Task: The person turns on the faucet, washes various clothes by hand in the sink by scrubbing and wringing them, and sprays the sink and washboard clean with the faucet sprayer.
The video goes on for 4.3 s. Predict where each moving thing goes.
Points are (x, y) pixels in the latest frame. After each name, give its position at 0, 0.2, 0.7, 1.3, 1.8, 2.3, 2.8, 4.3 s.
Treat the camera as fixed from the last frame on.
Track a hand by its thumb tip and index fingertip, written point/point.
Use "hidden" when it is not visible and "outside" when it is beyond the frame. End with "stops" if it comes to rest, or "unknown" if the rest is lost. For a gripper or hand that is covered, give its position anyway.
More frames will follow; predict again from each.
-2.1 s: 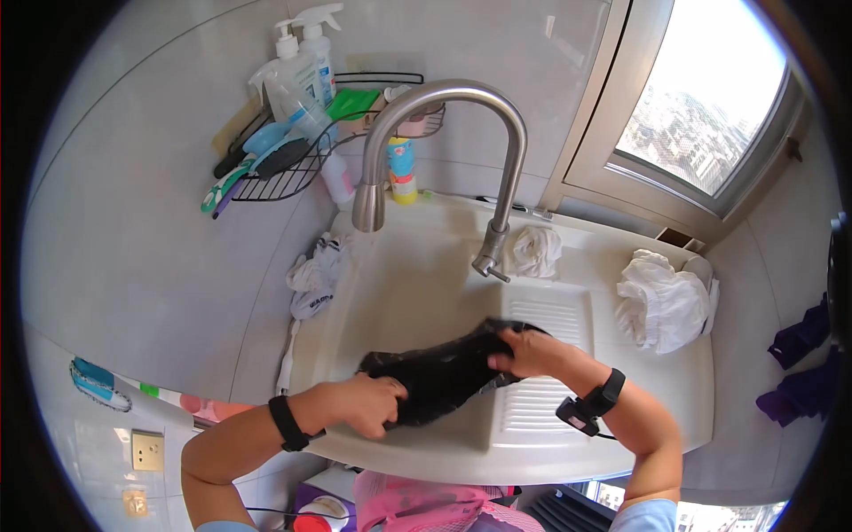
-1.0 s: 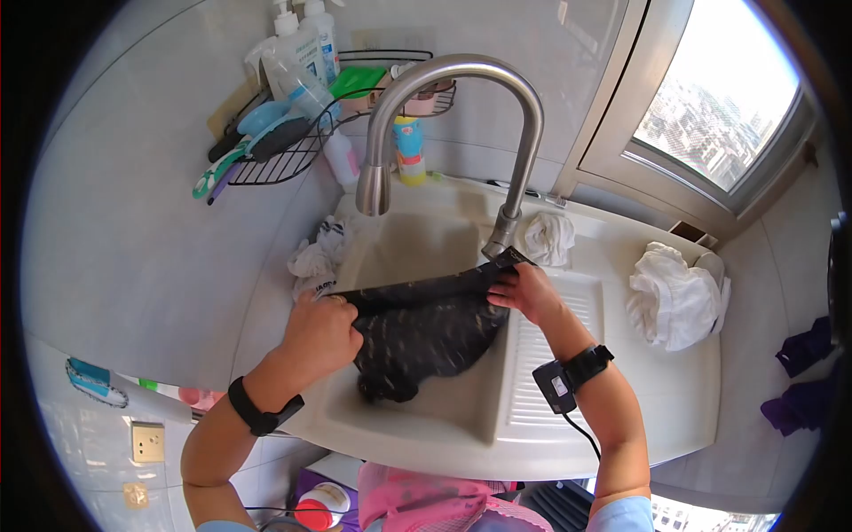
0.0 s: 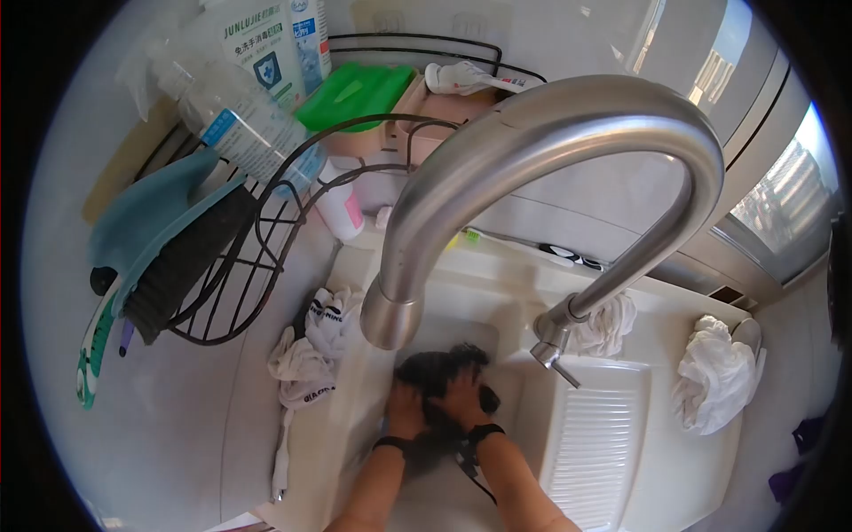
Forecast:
black garment with faint streaks: (439, 386) (438, 403) (419, 452) (430, 440) (423, 408) (420, 416) (420, 434) (407, 431)
left hand: (426, 425)/(418, 389) (424, 436)/(415, 406) (393, 429)/(415, 429) (427, 401)/(437, 411) (415, 446)/(412, 416) (401, 406)/(413, 404) (408, 397)/(428, 402) (414, 430)/(425, 421)
right hand: (430, 404)/(446, 377) (453, 410)/(461, 385) (447, 446)/(451, 426) (432, 422)/(441, 416) (434, 415)/(439, 389) (428, 420)/(431, 402) (420, 441)/(428, 430) (396, 457)/(401, 434)

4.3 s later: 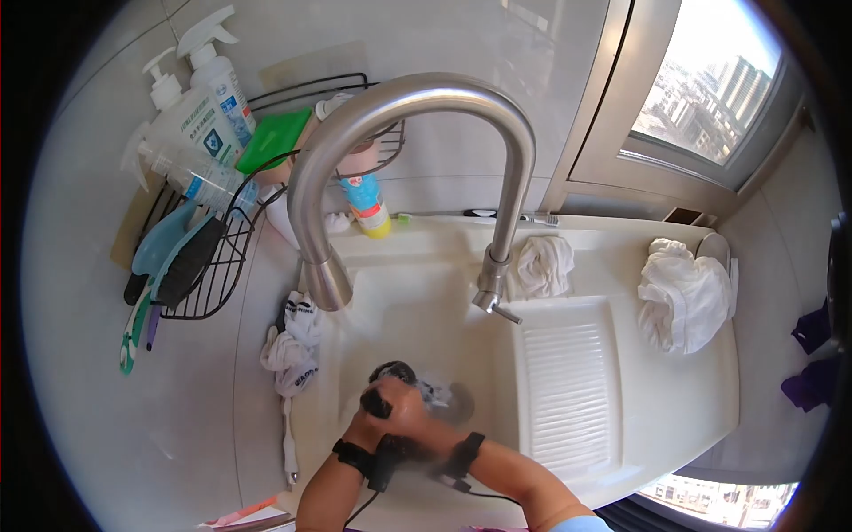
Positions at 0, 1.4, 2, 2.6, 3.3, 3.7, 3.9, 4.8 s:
black garment with faint streaks: (383, 394) (425, 412) (457, 410) (552, 337) (595, 262) stops
dark brown speckled garment: (415, 448) (415, 448) (415, 448) (419, 442) (426, 356) (425, 363) (425, 371) (390, 328)
left hand: (392, 394)/(401, 385) (395, 408)/(426, 404) (469, 434)/(481, 427) (420, 443)/(409, 427) (401, 349)/(409, 345) (415, 393)/(406, 374) (430, 417)/(420, 406) (376, 311)/(378, 316)
right hand: (374, 413)/(375, 393) (442, 387)/(422, 384) (456, 392)/(445, 393) (580, 330)/(578, 330) (533, 389)/(532, 373) (533, 390)/(532, 372) (534, 390)/(532, 373) (538, 390)/(539, 374)

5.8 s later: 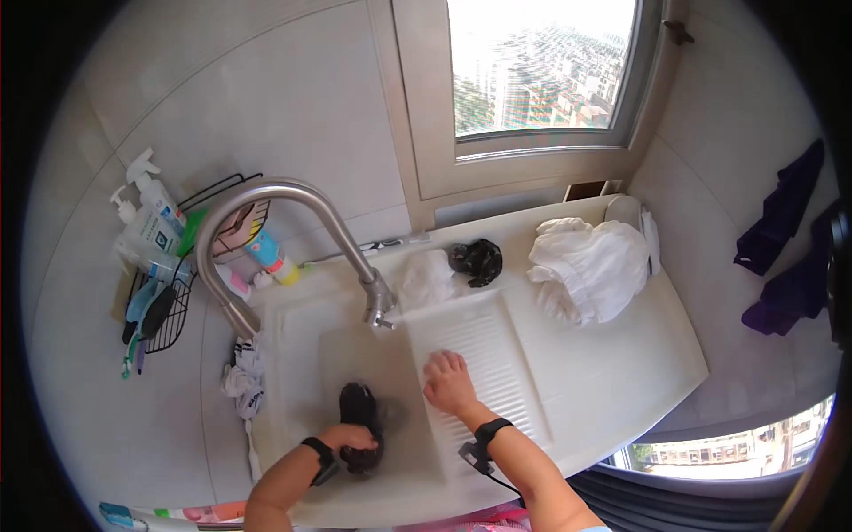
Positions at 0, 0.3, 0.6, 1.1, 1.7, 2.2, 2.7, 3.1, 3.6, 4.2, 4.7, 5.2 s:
dark brown speckled garment: (359, 423) (366, 409) (406, 388) (466, 391) (456, 393) (454, 398) (362, 393) (367, 403) (326, 407) (323, 386) (357, 424) (338, 415)
left hand: (374, 444)/(363, 442) (342, 386)/(350, 392) (360, 374)/(375, 368) (448, 386)/(448, 380) (438, 387)/(445, 386) (444, 379)/(442, 383) (330, 437)/(321, 432) (362, 444)/(361, 432) (285, 414)/(288, 408) (290, 433)/(291, 404) (340, 415)/(344, 414) (329, 405)/(337, 402)
right hand: (432, 384)/(429, 370) (397, 382)/(400, 374) (421, 354)/(414, 370) (468, 387)/(472, 384) (454, 392)/(461, 378) (450, 375)/(449, 382) (374, 359)/(378, 351) (385, 414)/(379, 405) (360, 395)/(366, 387) (345, 350)/(338, 340) (368, 420)/(367, 406) (339, 407)/(336, 396)

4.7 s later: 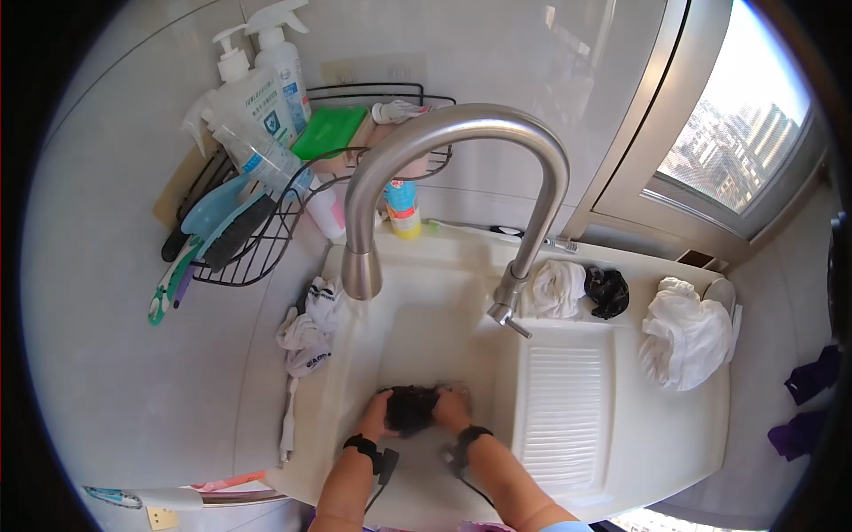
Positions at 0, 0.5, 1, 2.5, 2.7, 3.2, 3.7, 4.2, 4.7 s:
dark brown speckled garment: (411, 408) (409, 401) (401, 395) (545, 358) (608, 308) stops
large white garment: (686, 336) (686, 336) (686, 336) (686, 336) (686, 336) (653, 391) (567, 429) (441, 452) (427, 442)
small white garment: hidden hidden hidden hidden (719, 310) (719, 310) (692, 308) (634, 395) (440, 400)
steel faucet lever handle: (516, 327) (516, 327) (516, 327) (516, 327) (523, 308) (524, 304) (524, 320) stops
left hand: (400, 396)/(401, 393) (408, 391)/(413, 388) (388, 389)/(396, 393) (565, 381)/(549, 354) (545, 345)/(545, 320) (559, 338)/(556, 313) (544, 455)/(552, 426) (410, 474)/(416, 455) (392, 380)/(386, 379)
right hand: (430, 410)/(432, 394) (423, 399)/(421, 384) (413, 404)/(410, 394) (589, 339)/(585, 340) (664, 329)/(683, 306) (616, 413)/(630, 391) (680, 329)/(690, 299) (612, 425)/(615, 414) (481, 366)/(481, 360)

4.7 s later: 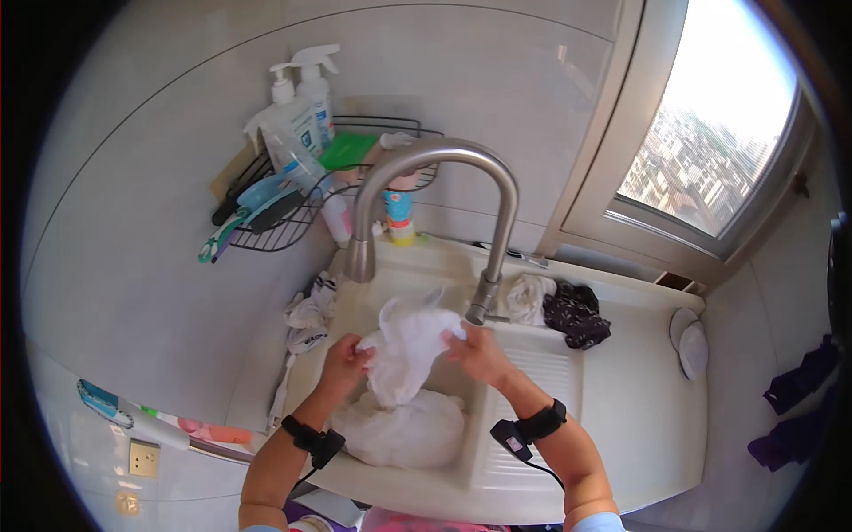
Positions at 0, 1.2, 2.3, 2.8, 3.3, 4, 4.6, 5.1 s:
small white garment: (406, 346) (396, 363) (346, 322) (410, 354) (395, 362) (443, 382) (538, 419) (522, 395)
left hand: (375, 351)/(371, 350) (402, 407)/(399, 408) (281, 301)/(268, 283) (393, 386)/(395, 367) (392, 359)/(383, 357) (368, 351)/(374, 356) (502, 383)/(498, 377) (503, 401)/(499, 396)
right hand: (446, 338)/(447, 336) (434, 379)/(435, 374) (434, 233)/(403, 215) (417, 380)/(421, 360) (431, 373)/(431, 350) (488, 317)/(467, 312) (566, 407)/(565, 392) (510, 408)/(515, 398)

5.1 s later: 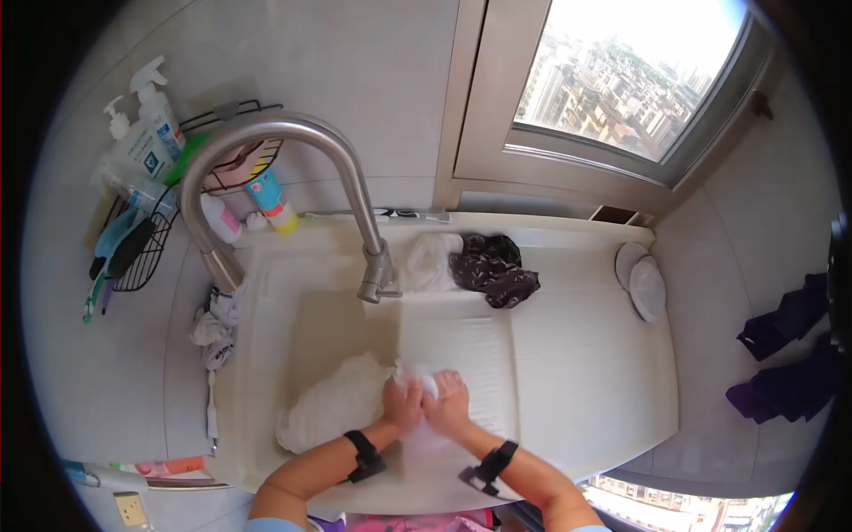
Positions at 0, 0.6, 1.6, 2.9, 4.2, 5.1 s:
small white garment: (421, 386) (435, 428) (274, 330) (336, 357) (317, 370) (317, 370)
left hand: (419, 384)/(415, 377) (429, 440)/(424, 434) (211, 306)/(211, 299) (328, 391)/(334, 375) outside unknown
right hand: (425, 393)/(429, 380) (430, 445)/(439, 433) (353, 361)/(351, 335) (468, 282)/(466, 279) (778, 282)/(772, 285) unknown

